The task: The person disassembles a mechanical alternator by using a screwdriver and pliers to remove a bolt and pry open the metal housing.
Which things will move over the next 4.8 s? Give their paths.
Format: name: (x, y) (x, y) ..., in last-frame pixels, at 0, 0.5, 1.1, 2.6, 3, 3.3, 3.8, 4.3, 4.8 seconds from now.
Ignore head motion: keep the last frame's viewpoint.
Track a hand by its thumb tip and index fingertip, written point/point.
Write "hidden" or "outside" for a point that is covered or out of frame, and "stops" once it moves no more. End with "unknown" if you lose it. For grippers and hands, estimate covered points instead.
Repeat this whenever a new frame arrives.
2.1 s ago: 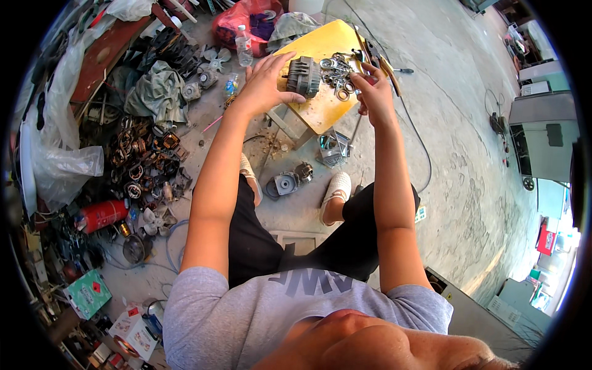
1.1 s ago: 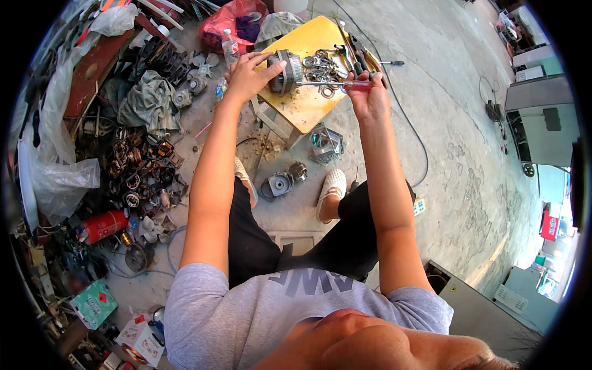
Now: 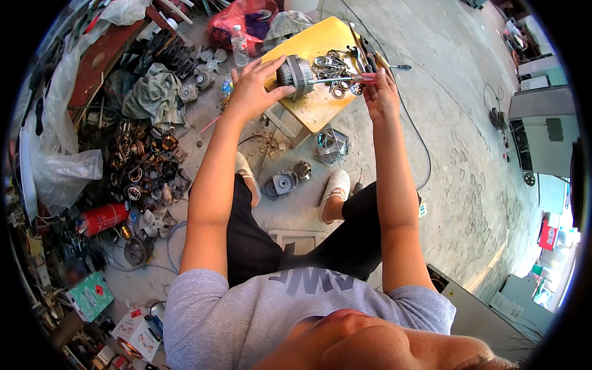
right hand: (383, 69)/(376, 68) (381, 78)/(377, 76) (384, 81)/(380, 74) (385, 78)/(380, 75) (386, 79)/(379, 74) stops

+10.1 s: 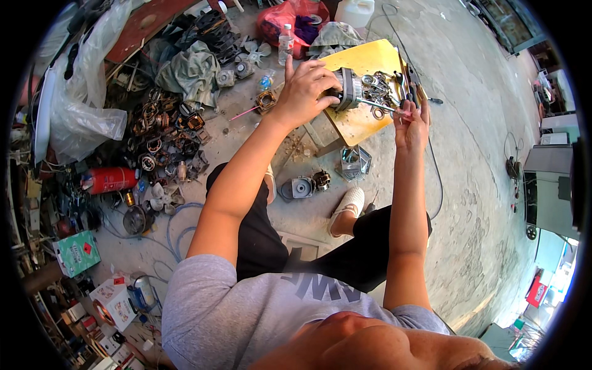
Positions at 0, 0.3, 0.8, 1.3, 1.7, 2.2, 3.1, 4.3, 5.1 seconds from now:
red-handled socket screwdriver: (392, 110) (400, 134) (370, 146) (369, 149) (371, 150) (372, 160) hidden hidden hidden
right hand: (419, 107)/(424, 101) (421, 92)/(419, 92) (360, 90)/(360, 105) (360, 95)/(360, 103) (358, 99)/(359, 99) (356, 103)/(358, 99) stops

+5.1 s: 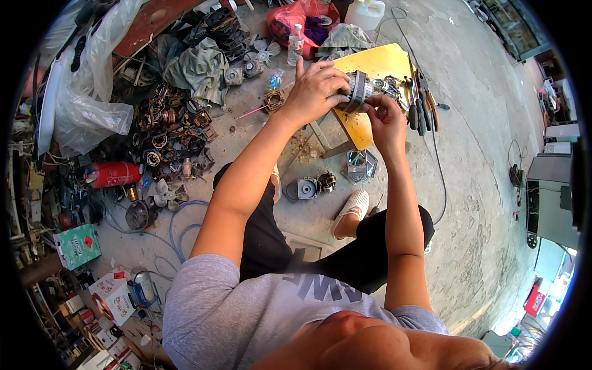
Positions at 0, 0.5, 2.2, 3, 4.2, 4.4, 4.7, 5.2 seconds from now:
red-handled socket screwdriver: hidden hidden (389, 153) (389, 160) (406, 120) (399, 117) (392, 115) (391, 109)
long thin metal bolt: hidden hidden (383, 102) (369, 113) hidden hidden hidden hidden
left hand: (342, 98)/(343, 91) (344, 97)/(343, 90) (353, 104)/(358, 97) (361, 107)/(367, 99) (353, 91)/(338, 85) (347, 86)/(328, 70) (351, 77)/(341, 66) (349, 102)/(341, 63)

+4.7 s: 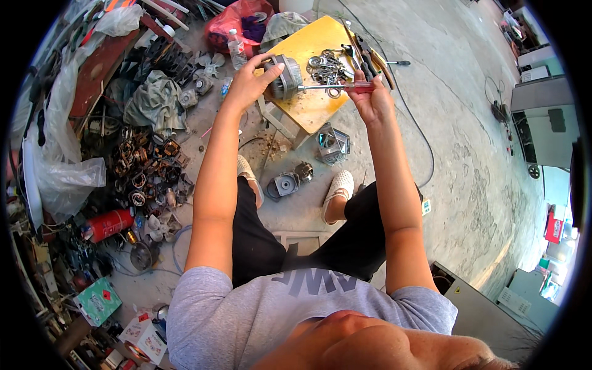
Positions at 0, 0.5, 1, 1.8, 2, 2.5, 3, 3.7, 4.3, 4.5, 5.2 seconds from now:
red-handled socket screwdriver: (342, 87) (339, 82) (338, 74) (342, 76) (345, 76) (345, 76) (346, 76) (348, 76) (345, 77) (349, 76) (349, 74)
left hand: (281, 65)/(271, 57) (286, 90)/(268, 55) (281, 92)/(271, 54) (280, 89)/(277, 58) (282, 89)/(279, 58) (281, 90)/(278, 58) (281, 90)/(279, 58) (280, 89)/(279, 58) (281, 90)/(278, 59) (283, 91)/(284, 61) (283, 90)/(284, 63)
right hand: (380, 76)/(365, 73) (378, 73)/(362, 69) (372, 61)/(362, 63) (380, 69)/(372, 68) (382, 68)/(376, 64) (382, 72)/(378, 66) (381, 70)/(376, 69) (384, 69)/(378, 65) (384, 73)/(377, 66) (386, 69)/(379, 64) (388, 67)/(377, 63)

